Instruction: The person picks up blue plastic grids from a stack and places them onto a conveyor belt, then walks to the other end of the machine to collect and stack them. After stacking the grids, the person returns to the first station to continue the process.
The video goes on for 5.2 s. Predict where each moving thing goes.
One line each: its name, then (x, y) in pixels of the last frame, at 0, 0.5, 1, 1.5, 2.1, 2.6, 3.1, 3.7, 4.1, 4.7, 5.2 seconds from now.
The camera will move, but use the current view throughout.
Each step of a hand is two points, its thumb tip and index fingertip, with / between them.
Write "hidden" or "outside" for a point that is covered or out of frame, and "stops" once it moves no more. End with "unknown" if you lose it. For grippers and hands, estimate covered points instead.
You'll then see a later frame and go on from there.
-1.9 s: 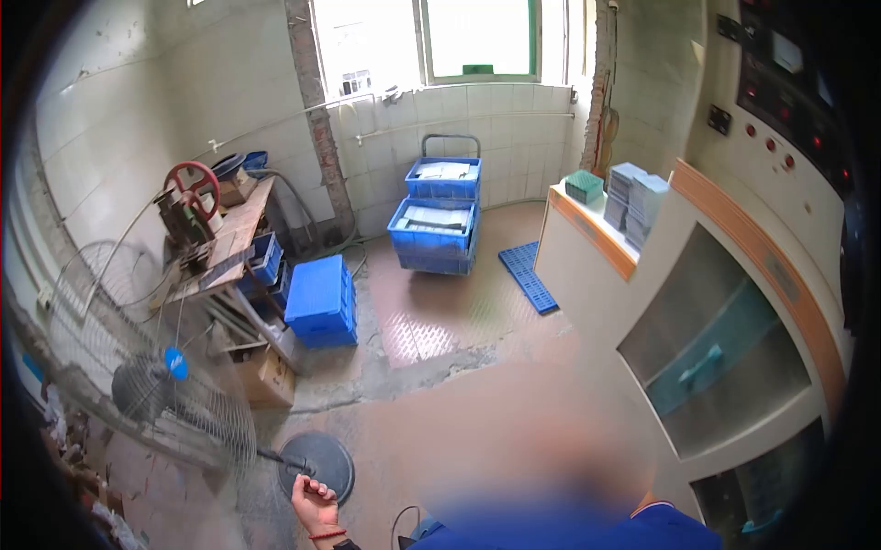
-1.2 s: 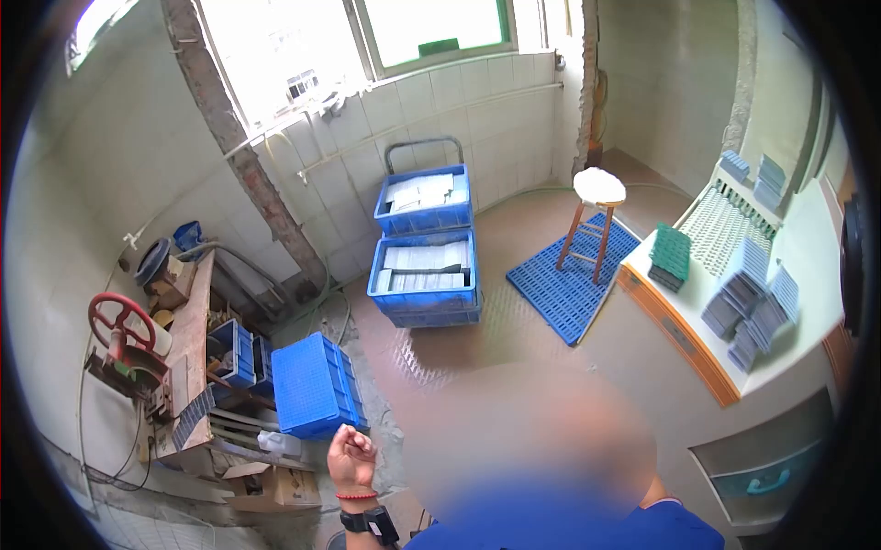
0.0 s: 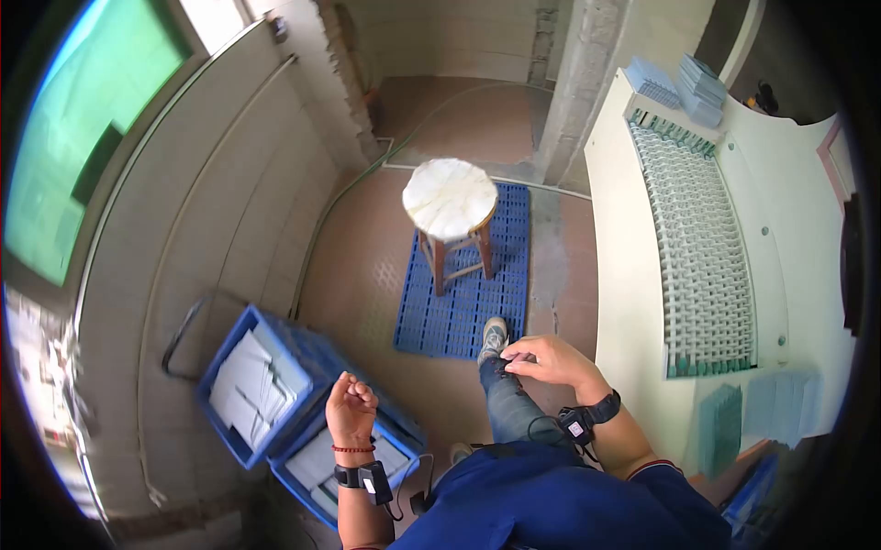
wooden stool with white seat: (450, 206) (450, 206) (460, 209) (488, 194) (557, 158) hidden hidden hidden hidden hidden hidden
blue plastic grid: (651, 76) (651, 76) (651, 76) (651, 76) (651, 76) (651, 76) (651, 76) (651, 76) (651, 76) (653, 65) (682, 106)
left hand: (342, 375)/(350, 380) (409, 217)/(409, 231) (440, 222)/(444, 241) (489, 220)/(497, 243) (597, 133)/(600, 139) (667, 155)/(663, 160) (656, 157)/(663, 153) (642, 132)/(644, 128) (612, 110)/(612, 110) (601, 107)/(600, 107) (626, 85)/(631, 78)
right hand: (512, 369)/(510, 357) (553, 213)/(553, 213) (560, 228)/(560, 231) (578, 212)/(580, 217) (659, 222)/(655, 224) (677, 269)/(677, 274) (617, 225)/(613, 234) (615, 144)/(624, 153) (638, 69)/(666, 75) (642, 70)/(672, 71) (656, 106)/(693, 122)

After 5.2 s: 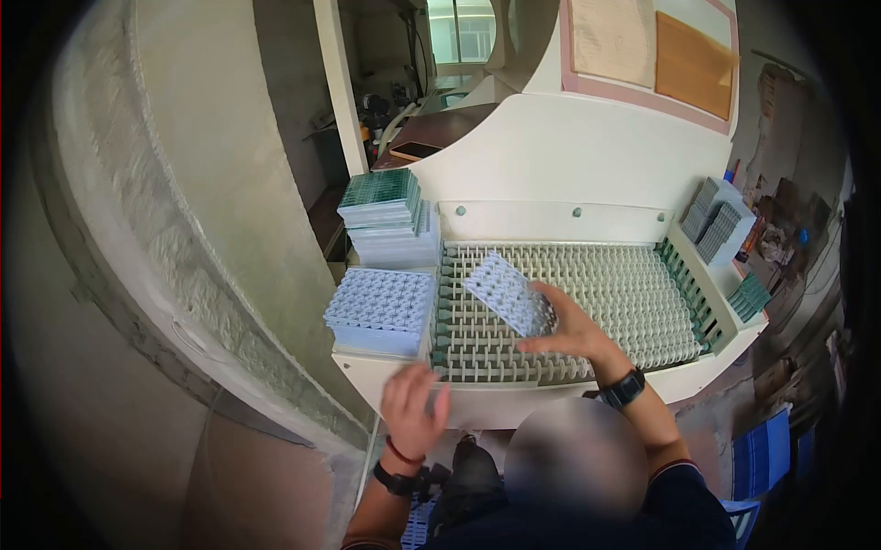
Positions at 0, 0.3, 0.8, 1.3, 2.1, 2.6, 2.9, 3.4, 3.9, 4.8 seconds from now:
blue plastic grid: (509, 294) (550, 339) (590, 348) (615, 342) (595, 336) (571, 336) (573, 327) (566, 254) stops
blue plastic grid: (379, 298) (379, 298) (391, 302) (553, 347) (521, 346) (501, 339) (507, 253) stops
bunch of blue plastic grids: hidden hidden hidden (387, 301) (387, 301) (387, 301) (387, 301) (384, 302) (380, 302) (428, 328)
left hand: (447, 389)/(437, 375) (430, 331)/(422, 311) (432, 331)/(440, 313) (549, 377)/(558, 371) (545, 394)/(544, 361) (516, 382)/(507, 347) (433, 328)/(416, 308) (424, 335)/(406, 310) (418, 359)/(371, 336) (401, 378)/(388, 353)
right hand: (522, 352)/(532, 287) (561, 393)/(572, 336) (590, 409)/(606, 355) (604, 392)/(630, 346) (581, 377)/(599, 349) (556, 381)/(570, 352) (554, 380)/(565, 356) (548, 384)/(553, 369) (436, 295)/(440, 269) (470, 320)/(461, 315)

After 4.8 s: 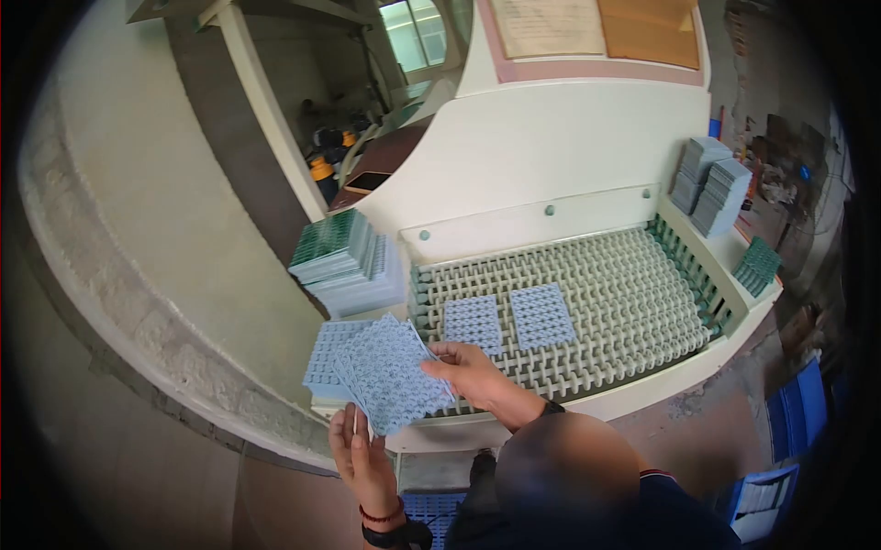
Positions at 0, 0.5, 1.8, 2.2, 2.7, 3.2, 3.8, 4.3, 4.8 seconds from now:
bunch of blue plastic grids: (392, 374) (509, 396) (516, 397) (507, 403) (494, 413) (492, 418) (457, 457) (493, 424) (500, 423)
blue plastic grid: hidden hidden hidden (570, 322) (637, 270) (616, 245) stops
blue plastic grid: hidden hidden hidden hidden hidden hidden (456, 339) (482, 313) (482, 313)
blue plastic grid: hidden hidden hidden hidden hidden hidden hidden (525, 325) (540, 300)
left hand: (354, 436)/(347, 409) (480, 412)/(496, 392) (508, 421)/(512, 403) (499, 423)/(501, 405) (480, 439)/(484, 418) (472, 447)/(478, 422) (421, 480)/(441, 455) (467, 446)/(479, 429) (479, 441)/(488, 426)
right hand: (425, 365)/(421, 357) (549, 396)/(546, 382) (565, 409)/(571, 414) (611, 344)/(608, 348) (655, 297)/(666, 289) (539, 410)/(543, 419) (508, 359)/(509, 371) (570, 373)/(573, 373) (622, 326)/(624, 331)

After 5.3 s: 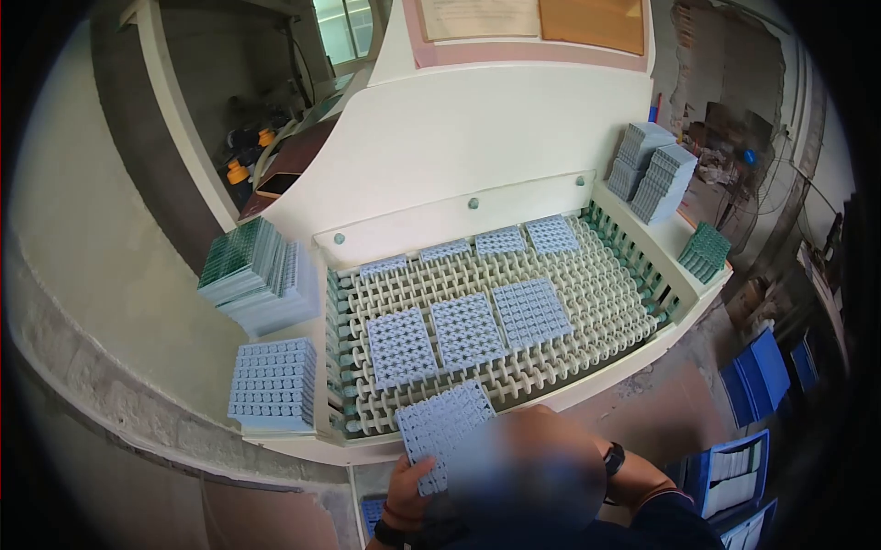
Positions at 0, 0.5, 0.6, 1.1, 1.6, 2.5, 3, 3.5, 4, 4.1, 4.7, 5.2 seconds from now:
bunch of blue plastic grids: (446, 434) (438, 454) (436, 455) (435, 455) (443, 446) (388, 465) (404, 448) (397, 440) (425, 437) (425, 445) stops
blue plastic grid: hidden (596, 284) (593, 288) (547, 245) stops
blue plastic grid: hidden hidden hidden hidden hidden (405, 402) (390, 369) stops
blue plastic grid: hidden hidden hidden hidden hidden hidden hidden (470, 358) (472, 338) stops
blue plastic grid: hidden hidden hidden hidden hidden hidden hidden hidden hidden (438, 412) (548, 310) (541, 298)
left hand: (430, 460)/(436, 443) (408, 482)/(427, 457) (405, 484)/(426, 460) (416, 483)/(426, 460) (418, 477)/(427, 456) (337, 480)/(363, 464) (381, 476)/(386, 455) (383, 468)/(380, 448) (416, 470)/(412, 451) (417, 471)/(413, 453) (393, 470)/(409, 455) (413, 467)/(415, 447)
right hand: (505, 438)/(504, 435) (621, 284)/(624, 285) (620, 286)/(627, 280) (489, 462)/(484, 459) (491, 450)/(488, 452) (483, 406)/(480, 407) (469, 452)/(466, 450) (521, 378)/(520, 387) (483, 448)/(481, 443) (498, 428)/(495, 430) (577, 329)/(588, 319) (538, 394)/(535, 399)

